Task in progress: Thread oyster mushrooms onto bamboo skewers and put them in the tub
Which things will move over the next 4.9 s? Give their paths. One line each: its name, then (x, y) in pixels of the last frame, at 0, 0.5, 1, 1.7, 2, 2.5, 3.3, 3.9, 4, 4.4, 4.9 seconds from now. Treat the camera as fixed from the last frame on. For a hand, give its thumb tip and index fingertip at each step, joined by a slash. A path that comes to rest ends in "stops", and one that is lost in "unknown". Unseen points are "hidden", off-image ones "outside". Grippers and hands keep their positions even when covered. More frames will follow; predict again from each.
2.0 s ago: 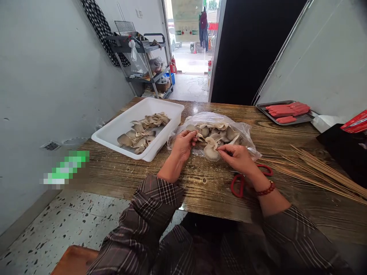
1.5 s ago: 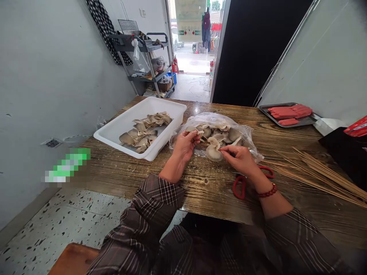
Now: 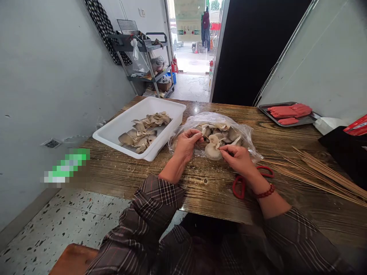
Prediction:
bamboo skewer with oyster mushrooms: (214, 147) (214, 146) (211, 148) (211, 147) (216, 145) (221, 143) (218, 144) (216, 146) stops
small oyster mushroom: (206, 134) (211, 138) (208, 140) (210, 142) hidden hidden hidden hidden hidden hidden hidden
grey-capped oyster mushroom: hidden hidden hidden hidden hidden hidden (202, 138) (202, 131) stops
left hand: (204, 133)/(200, 134) (210, 137)/(208, 138) (209, 136)/(208, 139) (212, 139)/(210, 143) (209, 135)/(208, 138) (200, 137)/(203, 136) (203, 145)/(201, 142) (197, 133)/(195, 132) (197, 132)/(195, 132) (204, 133)/(203, 135) (201, 130)/(199, 135)
right hand: (221, 151)/(217, 154) (220, 150)/(217, 152) (217, 152)/(214, 154) (220, 152)/(214, 153) (224, 150)/(219, 151) (229, 147)/(225, 149) (226, 148)/(222, 150) (224, 151)/(221, 152) stops

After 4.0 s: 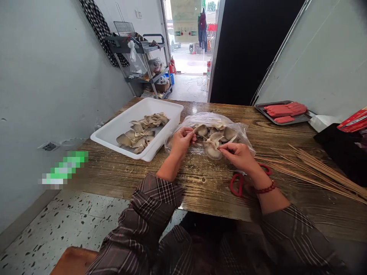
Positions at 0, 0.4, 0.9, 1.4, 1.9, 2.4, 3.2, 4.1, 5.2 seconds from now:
grey-capped oyster mushroom: (200, 131) (203, 130) (201, 130) (201, 129) (201, 129) (202, 129) (205, 130) (206, 132) (200, 141)
left hand: (195, 132)/(193, 132) (201, 133)/(200, 135) (198, 130)/(196, 135) (200, 131)/(197, 134) (201, 133)/(198, 136) (202, 133)/(198, 134) (204, 138)/(202, 137) (204, 139)/(202, 136) (206, 134)/(201, 140)
right hand: (221, 150)/(217, 153) (221, 149)/(218, 151) (220, 150)/(216, 153) (221, 150)/(217, 152) (221, 150)/(217, 153) (220, 150)/(217, 153) (221, 150)/(217, 152) (216, 150)/(214, 152) (215, 152)/(209, 150)

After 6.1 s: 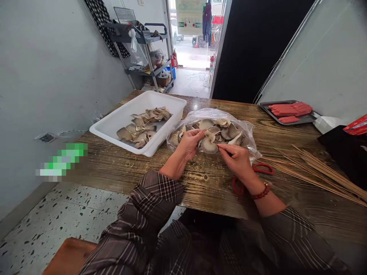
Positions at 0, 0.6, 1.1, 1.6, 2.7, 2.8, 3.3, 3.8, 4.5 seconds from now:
bamboo skewer with oyster mushrooms: (209, 142) (225, 143) (225, 150) (224, 150) (218, 155) stops
thin-stemmed oyster mushroom: hidden hidden (189, 132) (193, 133) (196, 129) (198, 132) (202, 135) (201, 135) (207, 142)
left hand: (211, 131)/(208, 136) (198, 122)/(199, 125) (185, 130)/(187, 130) (189, 135)/(189, 135) (199, 131)/(194, 127) (200, 133)/(195, 130) (203, 136)/(200, 133) (202, 135)/(199, 133) (208, 142)/(206, 140)
right hand: (220, 149)/(213, 147) (234, 150)/(230, 146) (233, 158)/(229, 154) (232, 157)/(228, 154) (227, 160)/(223, 158) stops

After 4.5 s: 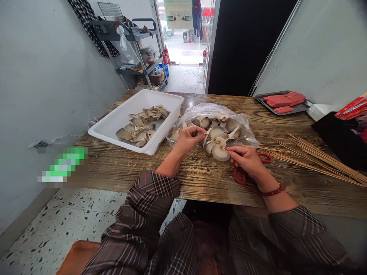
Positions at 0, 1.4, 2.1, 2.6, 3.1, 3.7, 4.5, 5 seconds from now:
bamboo skewer with oyster mushrooms: (219, 147) (224, 143) (224, 142) (220, 146) (219, 146) (220, 146) (215, 149) (217, 148)
pale fan-shaped oyster mushroom: hidden (189, 128) (189, 126) (195, 129) (197, 133) (196, 126) (203, 125) (204, 124)
left hand: (207, 136)/(206, 134) (191, 125)/(191, 125) (185, 129)/(185, 130) (198, 132)/(196, 121) (199, 130)/(192, 126) (194, 125)/(193, 123) (197, 126)/(197, 127) (200, 130)/(200, 128)
right hand: (226, 152)/(222, 151) (233, 148)/(229, 147) (233, 147)/(229, 146) (229, 151)/(224, 150) (228, 151)/(224, 150) (228, 151)/(225, 150) (224, 154)/(220, 154) (226, 152)/(222, 152)

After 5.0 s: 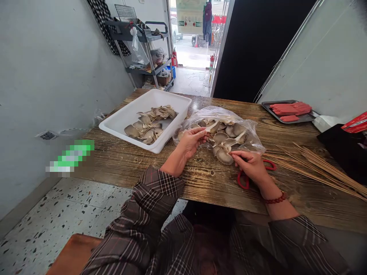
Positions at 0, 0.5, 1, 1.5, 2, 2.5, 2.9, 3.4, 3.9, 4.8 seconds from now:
left hand: (208, 131)/(208, 130) (206, 131)/(207, 129) (208, 131)/(208, 129) (212, 132)/(211, 131) (213, 133)/(212, 129) (211, 134)/(210, 132) (211, 133)/(210, 131) (212, 137)/(210, 136) (213, 133)/(214, 134) (215, 134)/(213, 136)

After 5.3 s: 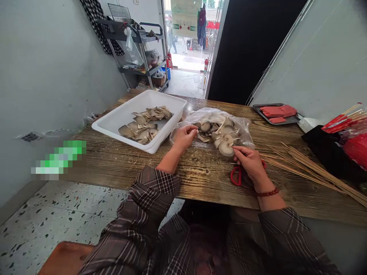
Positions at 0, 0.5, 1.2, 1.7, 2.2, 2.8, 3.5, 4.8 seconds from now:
bamboo skewer with oyster mushrooms: (224, 141) (222, 146) (217, 149) stops
pale fan-shaped oyster mushroom: (221, 127) (217, 129) (211, 132) (211, 132) (211, 132) (211, 131) (212, 131) hidden
thick-stemmed oyster mushroom: (204, 138) (201, 137) (202, 128) (205, 127) (204, 127) (203, 129) (203, 130) (208, 132)
left hand: (198, 131)/(199, 131) (204, 145)/(205, 146) (201, 129)/(196, 128) (204, 131)/(199, 130) (203, 128)/(197, 131) (205, 133)/(201, 130) (206, 133)/(202, 132) (207, 131)/(209, 133)
right hand: (232, 150)/(229, 149) (230, 152)/(226, 152) (226, 156)/(222, 155) stops

